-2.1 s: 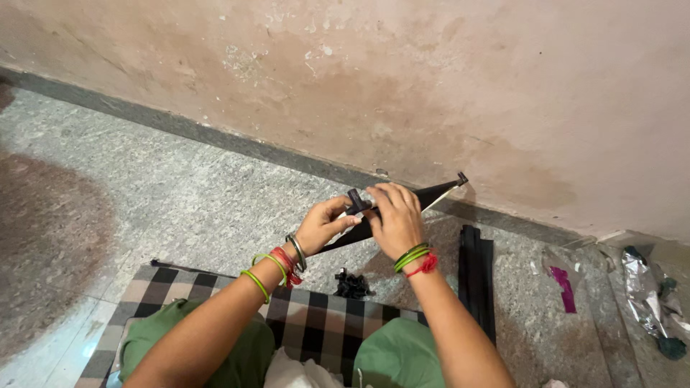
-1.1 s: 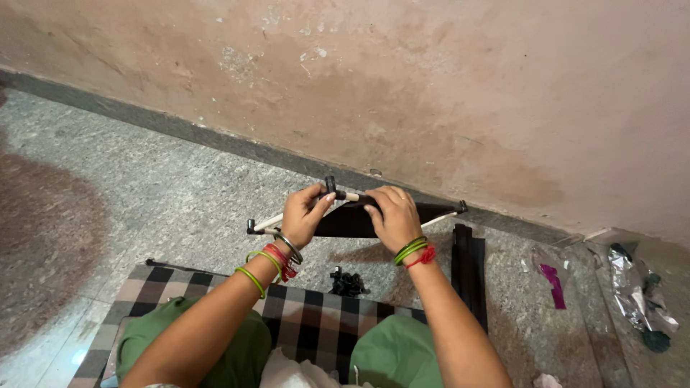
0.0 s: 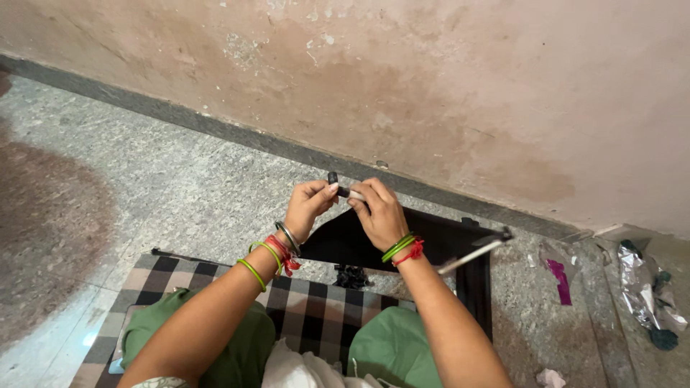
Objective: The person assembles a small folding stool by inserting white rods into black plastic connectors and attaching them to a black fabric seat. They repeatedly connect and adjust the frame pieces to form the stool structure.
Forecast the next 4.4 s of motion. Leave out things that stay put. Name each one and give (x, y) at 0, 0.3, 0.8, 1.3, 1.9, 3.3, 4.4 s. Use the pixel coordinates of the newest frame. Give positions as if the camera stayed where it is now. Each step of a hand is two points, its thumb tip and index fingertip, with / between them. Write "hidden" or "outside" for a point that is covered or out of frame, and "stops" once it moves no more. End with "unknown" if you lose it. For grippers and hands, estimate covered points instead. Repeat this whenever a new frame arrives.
black fabric seat with white rod frame: (383, 239) (421, 251) (444, 260) (426, 255) (384, 235) (394, 241) (374, 219)
black plastic corner connector: (337, 185) (334, 186) (327, 199) (326, 193) (333, 196) (337, 189) (361, 136)
left hand: (333, 186)/(333, 202) (329, 186)/(333, 175) (323, 187)/(326, 198) (342, 195)/(331, 197) (350, 204)/(340, 196) (339, 193)/(345, 180) (327, 188)/(330, 201)
right hand: (349, 199)/(353, 188) (350, 197)/(353, 190) (344, 208)/(344, 204) (347, 207)/(349, 203) (353, 213)/(349, 200) (360, 201)/(358, 193) (391, 185)/(406, 150)

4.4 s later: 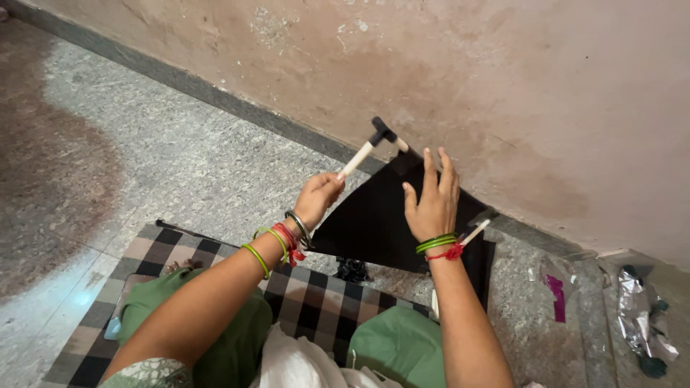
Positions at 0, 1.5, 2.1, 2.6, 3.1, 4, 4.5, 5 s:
black fabric seat with white rod frame: (383, 216) (362, 202) (349, 195) (360, 189) (388, 189) (387, 226) (387, 232) (384, 241)
black plastic corner connector: (382, 130) (380, 170) (347, 178) (372, 152) (355, 83) (352, 158) (351, 200) (348, 199)
left hand: (340, 178)/(341, 192) (319, 152)/(316, 174) (299, 139)/(264, 126) (333, 158)/(319, 136) (328, 142)/(326, 149) (350, 185)/(346, 183) (367, 216)/(349, 200) (359, 205)/(353, 191)
right hand: (406, 183)/(427, 150) (408, 203)/(408, 191) (386, 219)/(386, 208) (406, 199)/(406, 187) (389, 200)/(388, 193) (348, 218)/(344, 212) (363, 201)/(364, 194) (358, 200)/(359, 188)

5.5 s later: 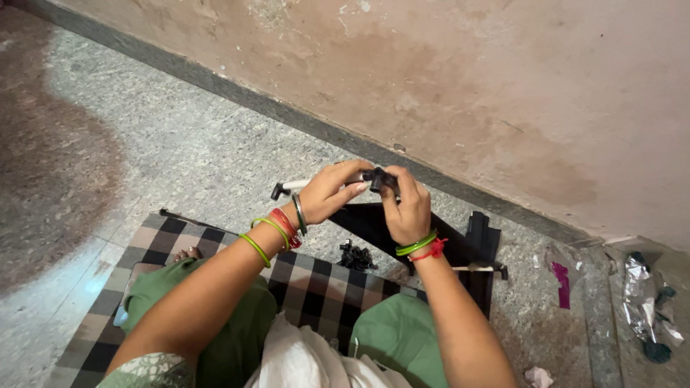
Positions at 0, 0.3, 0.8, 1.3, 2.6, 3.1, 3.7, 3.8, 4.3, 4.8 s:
right hand: (382, 183)/(385, 171) (383, 186)/(383, 167) (392, 184)/(390, 165) (378, 183)/(401, 170) (389, 189)/(392, 152) (397, 185)/(401, 164) (397, 184)/(392, 170) (395, 183)/(390, 170) (389, 185)/(387, 163) (387, 187)/(384, 172)

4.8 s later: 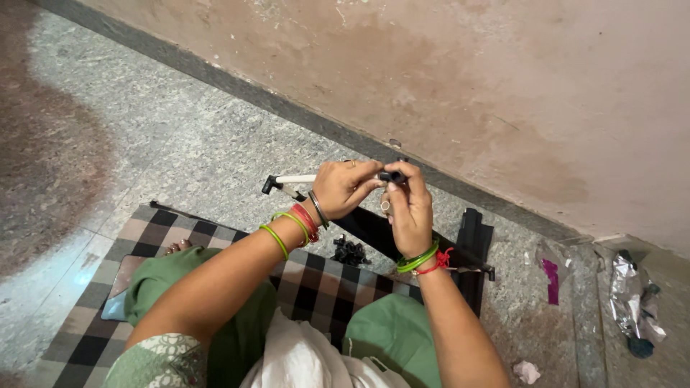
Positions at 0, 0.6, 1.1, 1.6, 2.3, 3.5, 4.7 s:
black fabric seat with white rod frame: (375, 232) (376, 232) (377, 233) (379, 233) (378, 237) (381, 238) (398, 244)
black plastic corner connector: (392, 177) (389, 171) (390, 166) (392, 166) (385, 166) (388, 165) (446, 159)
left hand: (380, 183)/(381, 168) (372, 172)/(377, 161) (371, 171)/(378, 157) (370, 168)/(379, 156) (365, 163)/(374, 147) (372, 174)/(381, 154) (305, 207)/(308, 211)
right hand: (392, 184)/(389, 169) (391, 176)/(384, 164) (390, 175)/(393, 157) (389, 175)/(399, 152) (378, 180)/(391, 154) (387, 177)/(397, 151) (450, 167)/(456, 148)

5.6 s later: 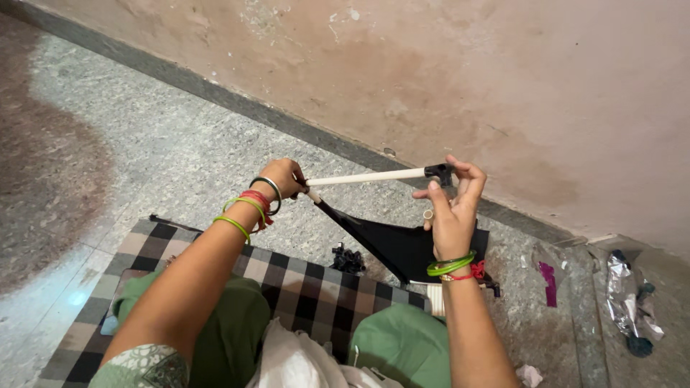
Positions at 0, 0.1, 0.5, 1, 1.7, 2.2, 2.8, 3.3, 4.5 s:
black fabric seat with white rod frame: (397, 246) (397, 246) (398, 247) (400, 249) (410, 250) (423, 258) (410, 251) (404, 253) (399, 246)
black plastic corner connector: (440, 174) (442, 177) (445, 179) (446, 181) (455, 181) (450, 183) (447, 177) (454, 177) (448, 178)
left hand: (304, 191)/(302, 187) (303, 192)/(302, 186) (305, 195)/(305, 187) (311, 198)/(310, 192) (308, 204)/(307, 202) (297, 204)/(297, 201) (303, 206)/(303, 206) (290, 199)/(306, 191) (294, 201)/(299, 199)

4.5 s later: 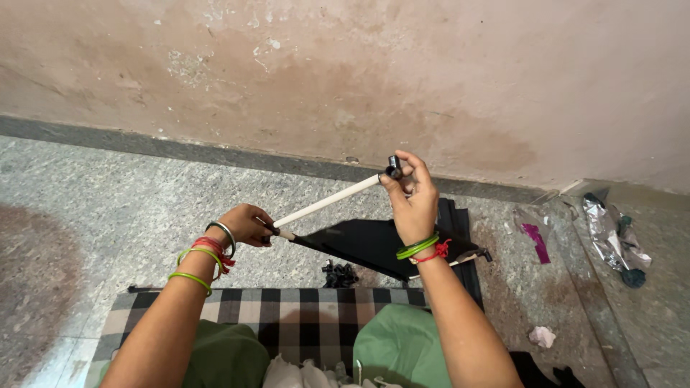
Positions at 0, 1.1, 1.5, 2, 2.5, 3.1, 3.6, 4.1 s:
black fabric seat with white rod frame: (375, 244) (376, 244) (372, 242) (370, 244) (358, 248) (357, 246) stops
black plastic corner connector: (392, 169) (397, 175) (399, 173) (374, 174) (352, 177) (342, 179) (339, 184) (337, 179)
left hand: (268, 232)/(273, 229) (270, 233)/(275, 226) (270, 232)/(273, 229) (287, 225)/(281, 225) (336, 224)/(327, 218) (340, 214)/(336, 200) (320, 197)/(319, 190) (329, 202)/(329, 194)
right hand: (383, 176)/(397, 153) (390, 173)/(395, 160) (413, 172)/(406, 160) (387, 175)/(381, 165) (366, 177)/(358, 169) (351, 183)/(349, 171) (348, 188)/(345, 175) (350, 182)/(348, 171)

